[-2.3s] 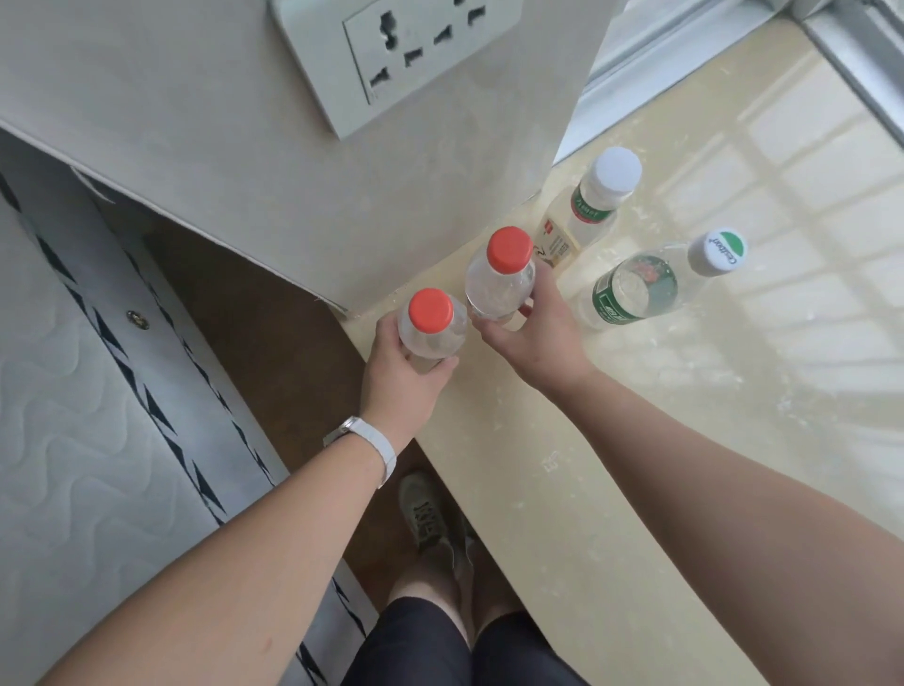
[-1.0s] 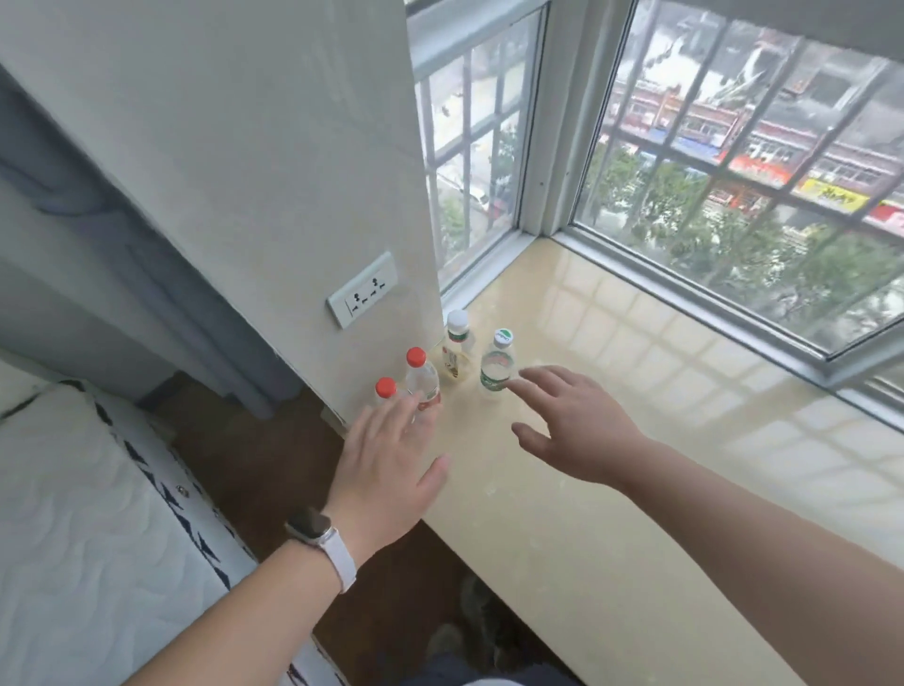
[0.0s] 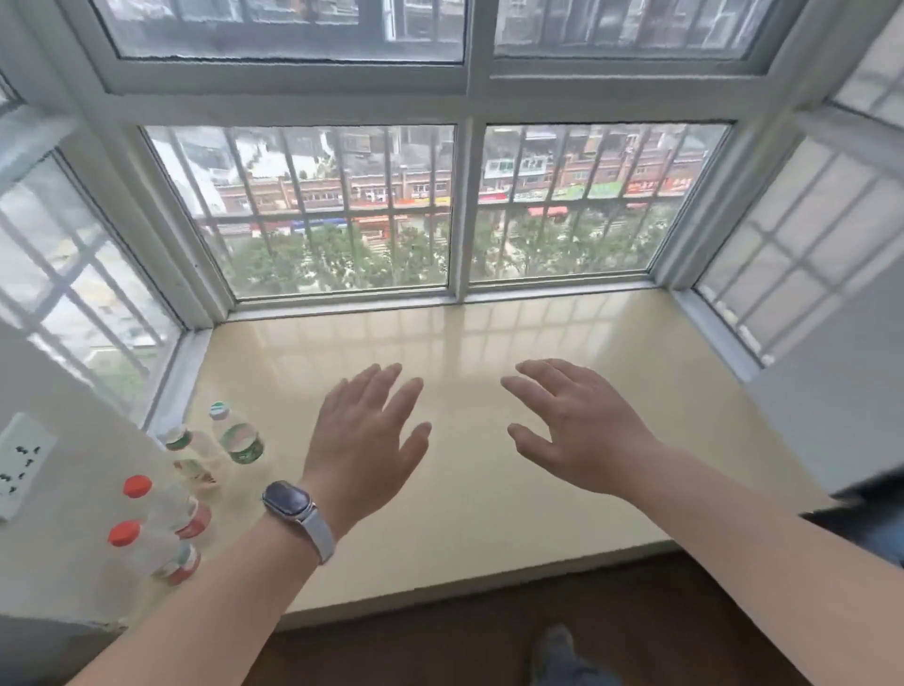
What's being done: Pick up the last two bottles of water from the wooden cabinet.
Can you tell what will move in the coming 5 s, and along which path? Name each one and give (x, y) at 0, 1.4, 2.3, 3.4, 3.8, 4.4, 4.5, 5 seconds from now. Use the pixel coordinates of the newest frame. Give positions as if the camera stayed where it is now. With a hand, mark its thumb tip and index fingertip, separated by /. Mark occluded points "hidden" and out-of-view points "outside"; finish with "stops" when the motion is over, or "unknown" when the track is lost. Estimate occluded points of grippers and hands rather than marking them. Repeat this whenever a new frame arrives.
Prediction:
left hand: (420, 428)/(409, 393) outside outside outside outside outside outside outside
right hand: (515, 426)/(509, 385) outside outside outside outside outside outside outside

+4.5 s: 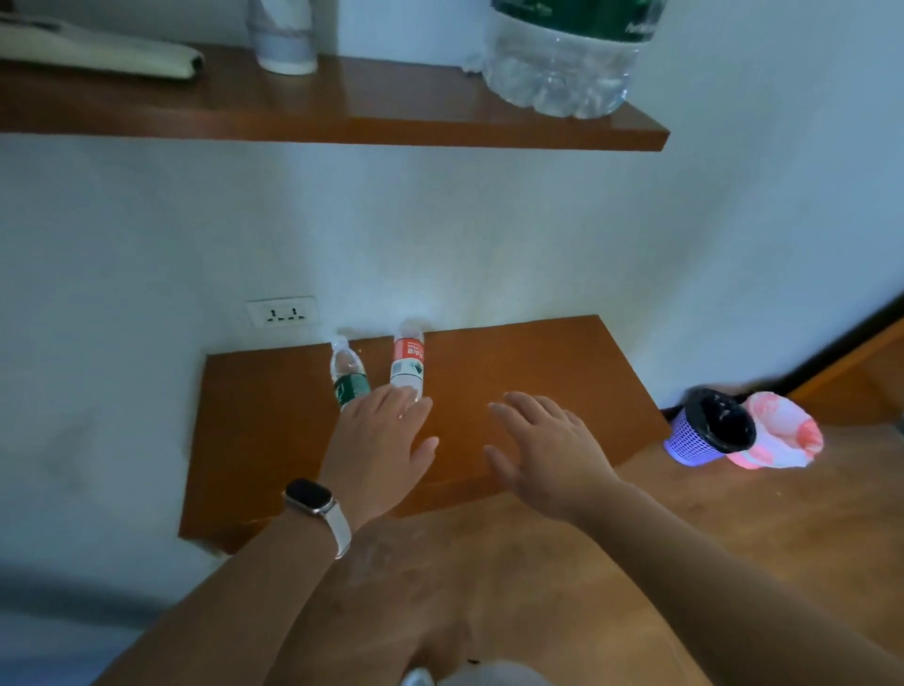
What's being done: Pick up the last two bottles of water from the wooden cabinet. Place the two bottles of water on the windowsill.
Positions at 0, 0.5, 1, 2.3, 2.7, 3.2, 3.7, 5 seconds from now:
green-label water bottle with white cap: (349, 379) (349, 379) (353, 393) (340, 413) (326, 388) (307, 367) (261, 422) hidden
red-capped water bottle: (408, 362) (408, 362) (407, 378) (402, 401) (404, 367) (391, 339) (335, 345) hidden
left hand: (438, 434)/(427, 399) (384, 407)/(371, 388) (376, 374)/(357, 373) (360, 397)/(340, 393) (350, 374)/(327, 366) (340, 354)/(304, 342) (324, 390)/(264, 396) unknown
right hand: (481, 443)/(485, 397) (439, 380)/(436, 352) (417, 357)/(417, 340) (420, 379)/(393, 363) (420, 370)/(415, 352) (391, 345)/(388, 322) (354, 347)/(335, 331) unknown

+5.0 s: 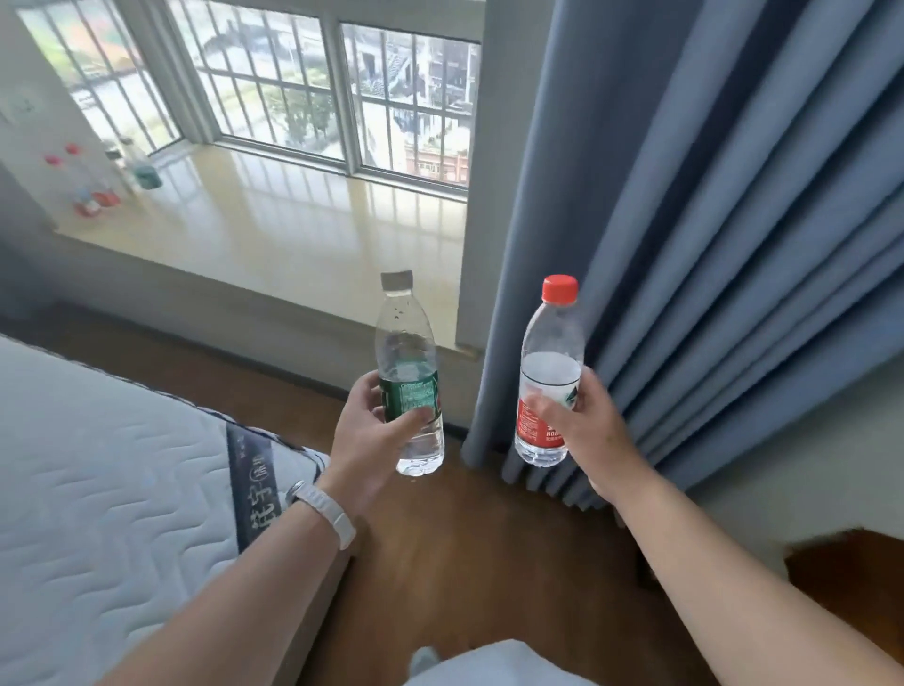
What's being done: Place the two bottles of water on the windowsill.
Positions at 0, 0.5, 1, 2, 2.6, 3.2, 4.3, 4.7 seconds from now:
green-label water bottle with white cap: (408, 379) (320, 346) (339, 241) (213, 175) (117, 164) (70, 140) outside outside
red-capped water bottle: (549, 375) (421, 302) (408, 201) (273, 141) (182, 120) (127, 112) (44, 105) (30, 100)
left hand: (433, 416)/(405, 376) (346, 371)/(311, 346) (363, 259)/(332, 241) (235, 187)/(210, 177) (142, 173)/(114, 166) (94, 146)/(69, 144) (7, 131)/outside outside
right hand: (526, 397)/(539, 370) (402, 328)/(417, 300) (402, 221)/(407, 203) (269, 158)/(273, 146) (180, 136)/(183, 125) (122, 123)/(126, 115) (40, 118)/(45, 107) (18, 109)/(34, 105)

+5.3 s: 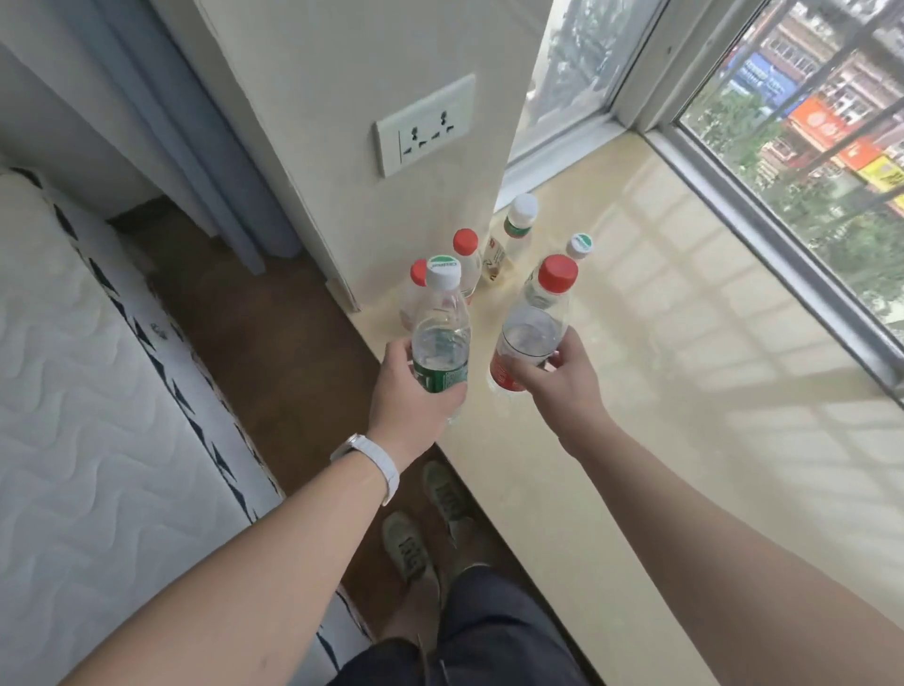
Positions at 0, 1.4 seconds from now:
red-capped water bottle: (531, 328) (500, 312)
left hand: (465, 387)/(427, 350) (473, 357)/(441, 336)
right hand: (504, 361)/(528, 330) (483, 335)/(500, 297)

